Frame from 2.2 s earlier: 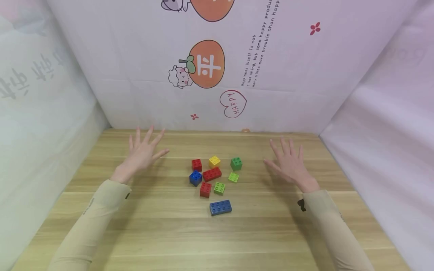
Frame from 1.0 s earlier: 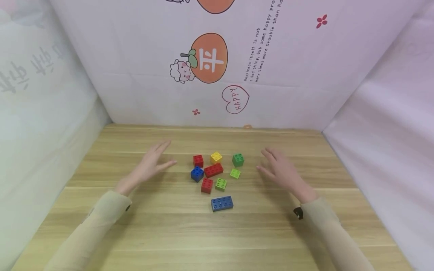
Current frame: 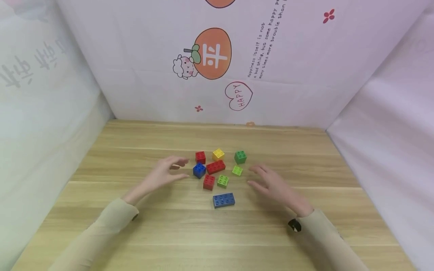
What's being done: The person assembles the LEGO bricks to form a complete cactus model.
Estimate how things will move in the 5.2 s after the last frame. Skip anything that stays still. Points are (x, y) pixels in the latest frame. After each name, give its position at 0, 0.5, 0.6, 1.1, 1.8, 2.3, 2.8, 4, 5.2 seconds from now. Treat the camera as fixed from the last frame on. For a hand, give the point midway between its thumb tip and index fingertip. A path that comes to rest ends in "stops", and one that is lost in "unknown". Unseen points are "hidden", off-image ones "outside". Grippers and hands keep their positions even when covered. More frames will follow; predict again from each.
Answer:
red square brick: (209, 182) (209, 182) (209, 182) (209, 182) (209, 182) (209, 181) (210, 182) (212, 189) (212, 196)
long blue brick: (224, 200) (224, 200) (224, 200) (224, 200) (224, 200) (224, 200) (223, 200) (226, 202) (224, 191)
left hand: (193, 169) (200, 177) (202, 179) (207, 182) (211, 182) (211, 181) (212, 182) (213, 188) (215, 196)
right hand: (252, 176) (245, 185) (243, 186) (237, 193) (233, 196) (231, 199) (229, 201) (230, 203) (227, 193)

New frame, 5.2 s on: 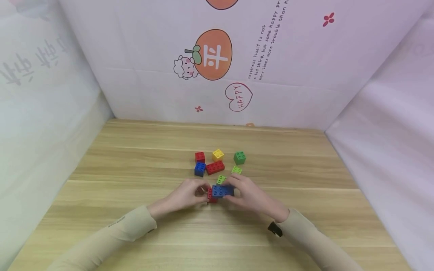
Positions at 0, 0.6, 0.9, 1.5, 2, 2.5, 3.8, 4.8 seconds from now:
red square brick: (211, 196) (212, 199) (212, 199) (213, 200) (213, 200) (213, 200) (214, 200) (219, 204)
left hand: (214, 196) (214, 196) (214, 196) (214, 196) (215, 197) (216, 196) (215, 197) (221, 184)

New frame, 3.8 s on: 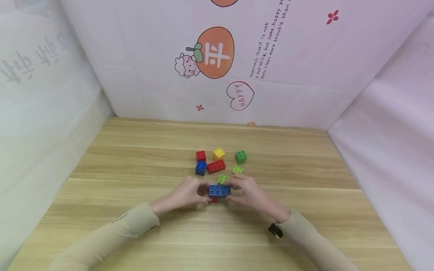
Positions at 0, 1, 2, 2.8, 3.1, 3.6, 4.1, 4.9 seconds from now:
long blue brick: (220, 191) (226, 195) stops
lime green square brick: (222, 179) (222, 179) (224, 181) (223, 180) (219, 177) (217, 178) (219, 185) (221, 188)
left hand: (216, 197) (222, 184) (227, 180) (226, 181) (223, 177) (220, 180) (222, 186) (225, 190)

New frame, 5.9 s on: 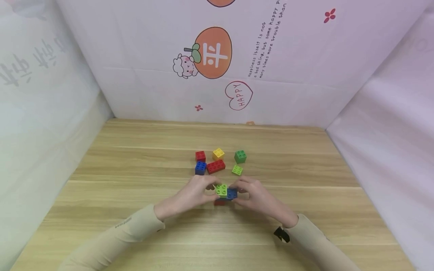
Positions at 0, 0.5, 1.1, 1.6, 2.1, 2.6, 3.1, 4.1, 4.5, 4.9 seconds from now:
blue square brick: (201, 168) (201, 168) (201, 168) (201, 168) (201, 168) (201, 168) (200, 162) (197, 155) stops
left hand: (226, 192) (227, 193) (227, 192) (227, 192) (221, 189) (216, 184) (215, 177) (216, 168) (217, 170) (212, 175)

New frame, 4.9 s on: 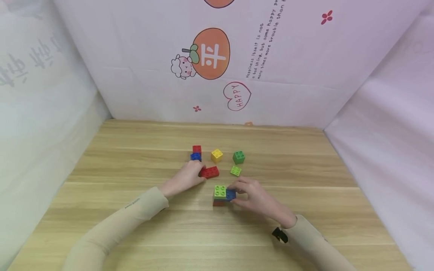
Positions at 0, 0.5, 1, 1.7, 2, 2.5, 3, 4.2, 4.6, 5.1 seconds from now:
long red brick: (210, 172) (209, 173) (208, 172) (211, 178) (212, 180) (213, 185) (215, 188) stops
left hand: (210, 176) (212, 174) (211, 174) (214, 179) (215, 182) (216, 188) (217, 189) stops

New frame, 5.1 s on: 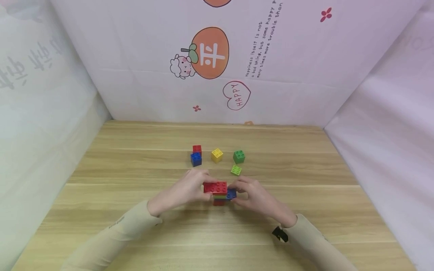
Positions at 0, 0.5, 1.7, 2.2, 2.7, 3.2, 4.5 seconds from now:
left hand: (221, 190) (222, 191) (208, 171) (199, 160) (196, 157) (199, 158) (200, 162)

